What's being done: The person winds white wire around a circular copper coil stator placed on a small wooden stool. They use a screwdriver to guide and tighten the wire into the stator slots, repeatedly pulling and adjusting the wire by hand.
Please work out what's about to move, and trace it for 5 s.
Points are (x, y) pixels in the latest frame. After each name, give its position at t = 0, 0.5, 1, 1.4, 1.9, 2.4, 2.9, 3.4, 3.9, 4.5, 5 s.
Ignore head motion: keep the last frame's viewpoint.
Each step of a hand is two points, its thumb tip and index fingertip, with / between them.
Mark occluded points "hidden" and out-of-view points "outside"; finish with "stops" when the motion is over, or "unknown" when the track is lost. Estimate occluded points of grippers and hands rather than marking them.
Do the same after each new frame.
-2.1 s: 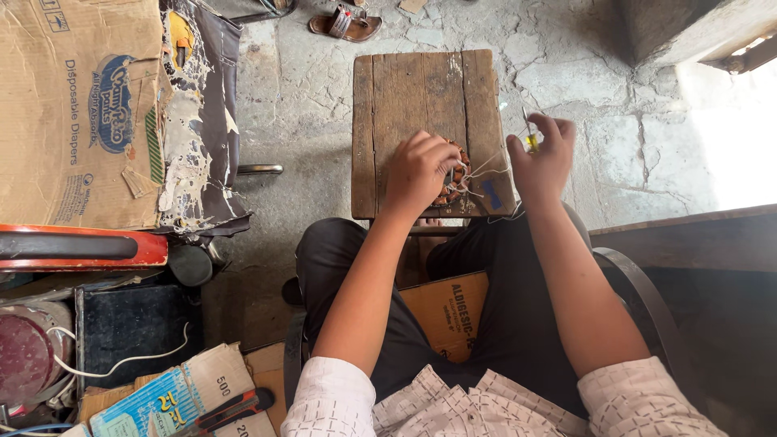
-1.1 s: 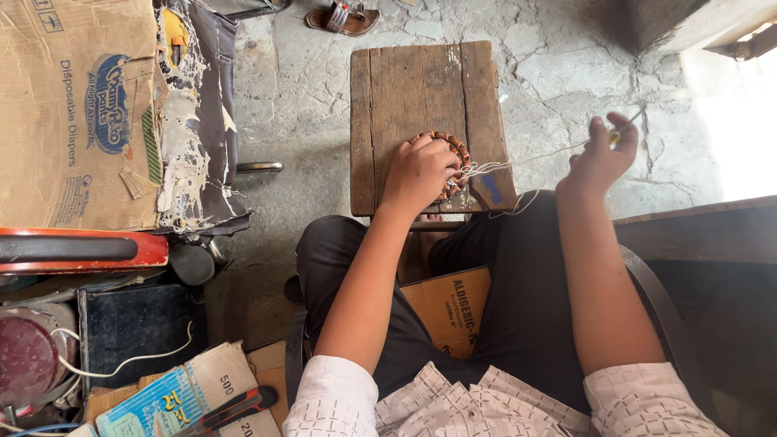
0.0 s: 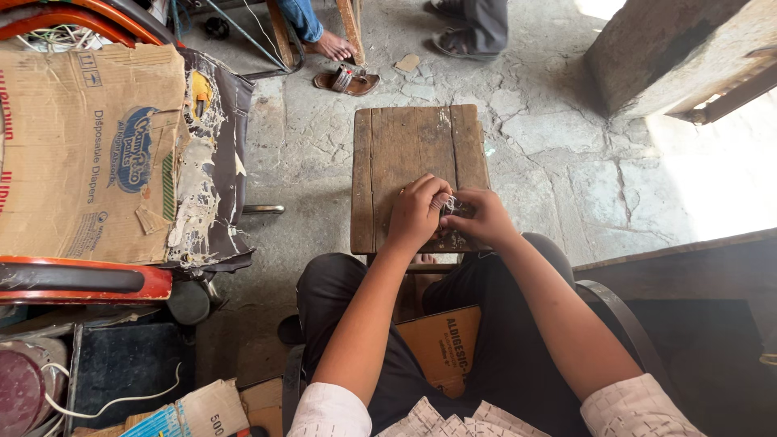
yellow-handled screwdriver: (456, 206) (507, 183) (580, 184) (586, 208) (530, 184) (526, 188) (523, 192) (521, 195) (467, 219) (471, 206) (469, 203)
white wire: (450, 204) (473, 204) (493, 207) (475, 180) (486, 153) (484, 224) (474, 218) (476, 222) (456, 229) stops
left hand: (449, 192)/(445, 192) (457, 216)/(451, 210) (458, 217)/(454, 214) (458, 163)/(454, 167) (505, 85)/(490, 69) (457, 223)/(454, 218) (464, 186)/(459, 168) (449, 224)/(446, 222) (434, 210)/(431, 208) (442, 221)/(446, 221) (443, 214)/(439, 216)
right hand: (445, 221)/(454, 204) (496, 176)/(496, 179) (578, 166)/(576, 169) (548, 198)/(569, 182) (511, 181)/(505, 175) (617, 147)/(644, 132) (495, 189)/(490, 185) (499, 194)/(527, 168) (461, 225)/(465, 218) (462, 211)/(468, 207) (456, 213)/(460, 204)

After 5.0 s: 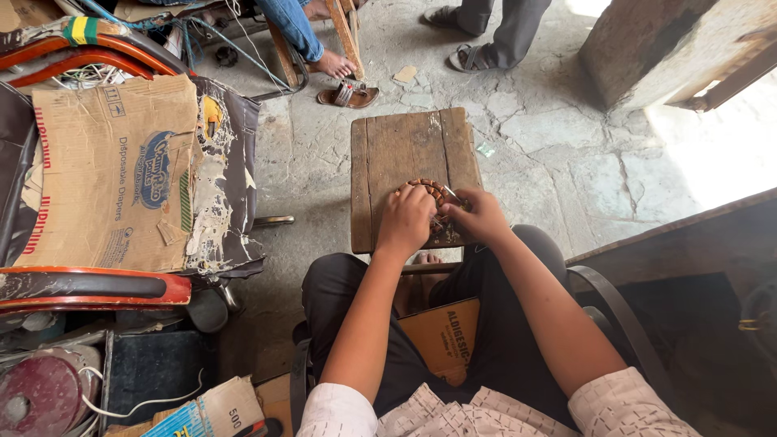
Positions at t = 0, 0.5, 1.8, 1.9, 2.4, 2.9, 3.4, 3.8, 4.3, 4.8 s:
yellow-handled screwdriver: (456, 198) (441, 202) (453, 201) (453, 202) (468, 193) (555, 186) (508, 177) (451, 196) hidden hidden
white wire: (444, 225) (433, 218) (440, 206) (440, 206) (448, 211) (468, 206) (458, 204) (444, 209) (456, 210) (464, 221)
left hand: (431, 209)/(428, 211) (428, 200)/(421, 201) (441, 192)/(441, 188) (439, 189)/(438, 187) (434, 187)/(431, 177) (442, 208)/(435, 206) (442, 199)/(433, 198) (437, 194)/(429, 195) (431, 189)/(425, 185) (444, 191)/(442, 193)
right hand: (444, 208)/(449, 200) (435, 212)/(439, 207) (440, 207)/(446, 199) (439, 207)/(446, 200) (464, 188)/(465, 192) (566, 162)/(556, 167) (487, 170)/(505, 153) (442, 213)/(449, 191) (508, 174)/(508, 181) (666, 163)/(667, 157)

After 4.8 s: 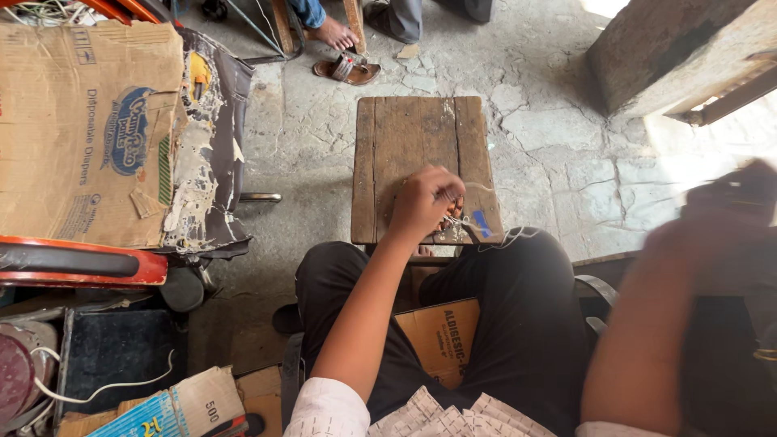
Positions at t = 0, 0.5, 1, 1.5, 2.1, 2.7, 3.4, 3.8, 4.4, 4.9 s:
yellow-handled screwdriver: hidden hidden (502, 209) (500, 193) (497, 194) (459, 201) (551, 197) (477, 206) (497, 200) (558, 199)
white wire: (483, 222) (482, 211) (472, 227) (473, 228) (475, 229) (531, 239) (484, 208) (466, 195) (469, 212) (488, 210)
left hand: (468, 188)/(464, 190) (474, 182)/(460, 146) (445, 215)/(444, 206) (444, 207)/(446, 203) (447, 207)/(445, 205) (446, 206)/(442, 200) (452, 183)/(446, 186) (476, 191)/(470, 184) (469, 191)/(465, 174) (467, 210)/(465, 201)
right hand: (706, 180)/(708, 175) (514, 196)/(523, 188) (496, 203)/(501, 195) (483, 198)/(490, 200) (479, 201)/(485, 199) (446, 215)/(456, 211) (558, 174)/(559, 179) (457, 215)/(470, 206) (481, 198)/(482, 200) (575, 171)/(573, 176)

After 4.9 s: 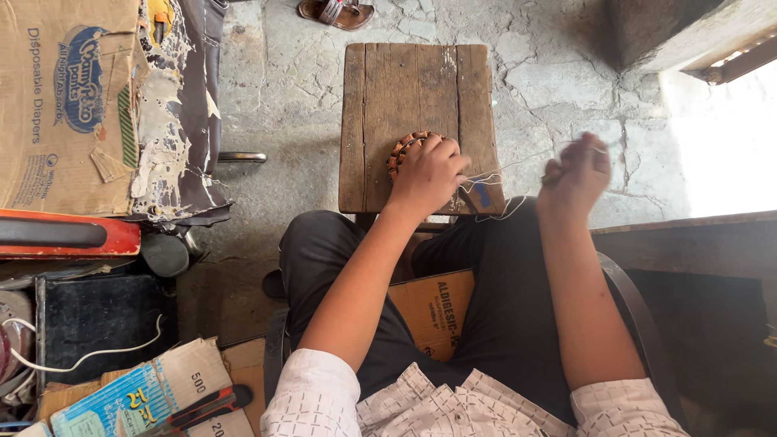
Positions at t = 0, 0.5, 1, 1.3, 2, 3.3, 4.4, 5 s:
yellow-handled screwdriver: (568, 169) (494, 176) hidden hidden hidden (492, 157) (464, 168) (459, 166)
white wire: (489, 180) (470, 178) (502, 179) (489, 190) (481, 180) (468, 183) (452, 180) (444, 183)
left hand: (466, 179)/(464, 169) (472, 148)/(473, 144) (469, 187)/(466, 175) (484, 162)/(480, 160) (431, 184)/(431, 172) (449, 184)/(434, 179) (437, 158)/(433, 155) (446, 170)/(441, 165)
right hand: (590, 137)/(587, 143) (475, 178)/(481, 159) (605, 148)/(609, 159) (655, 150)/(666, 134) (523, 185)/(550, 178) (473, 158)/(477, 155) (452, 172)/(461, 157) (450, 180)/(451, 161)

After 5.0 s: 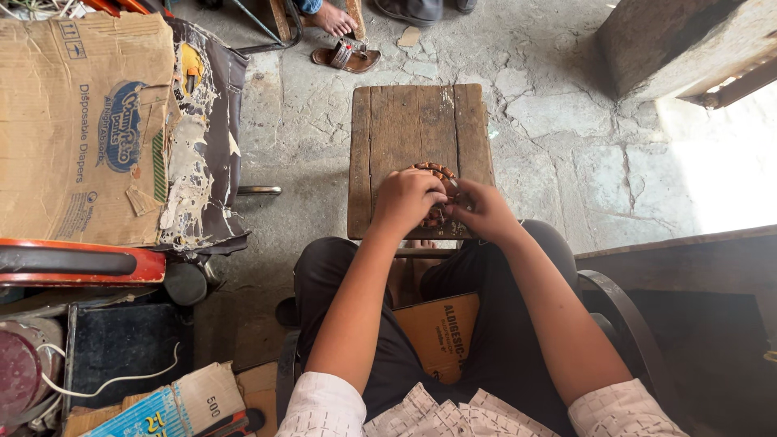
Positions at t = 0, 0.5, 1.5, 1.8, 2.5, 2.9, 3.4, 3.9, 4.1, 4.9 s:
yellow-handled screwdriver: (458, 193) (475, 190) (471, 181) hidden hidden hidden hidden hidden hidden hidden
white wire: (444, 209) (452, 204) (448, 193) (450, 193) (467, 203) (456, 204) (455, 193) (524, 181) (545, 236) (464, 224)
left hand: (446, 197)/(441, 193) (444, 202)/(446, 196) (452, 176)/(453, 175) (456, 177)/(456, 173) (447, 182)/(444, 185) (447, 159)/(447, 154) (466, 175)/(461, 162) (474, 198)/(470, 193) (454, 183)/(449, 184) (475, 189)/(482, 179)
right hand: (449, 206)/(450, 189) (456, 195)/(462, 188) (457, 187)/(455, 181) (447, 201)/(448, 192) (476, 148)/(480, 146) (493, 203)/(488, 190) (456, 190)/(460, 182) (619, 127)/(616, 136) (746, 102)/(718, 116) (475, 218)/(478, 214)

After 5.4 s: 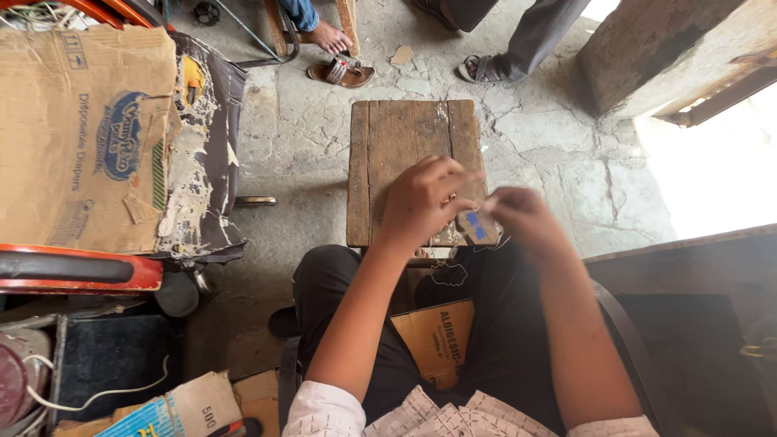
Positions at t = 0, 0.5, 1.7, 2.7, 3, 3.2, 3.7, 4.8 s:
yellow-handled screwdriver: hidden (551, 184) (476, 199) (476, 197) (477, 197) (477, 196) (483, 192) (602, 50)
white wire: (467, 237) (467, 262) (460, 256) (462, 259) (460, 256) (453, 237) (453, 234) (466, 214)
left hand: (471, 202)/(477, 185) (431, 216)/(429, 215) (435, 201)/(429, 202) (441, 214)/(431, 213) (439, 206)/(435, 209) (442, 194)/(434, 196) (443, 193)/(435, 199) (432, 163)/(443, 176)
right hand: (501, 205)/(497, 204) (514, 185)/(575, 159) (456, 206)/(465, 200) (457, 204)/(463, 198) (458, 203)/(463, 199) (459, 202)/(463, 199) (466, 198)/(468, 197) (598, 78)/(589, 86)

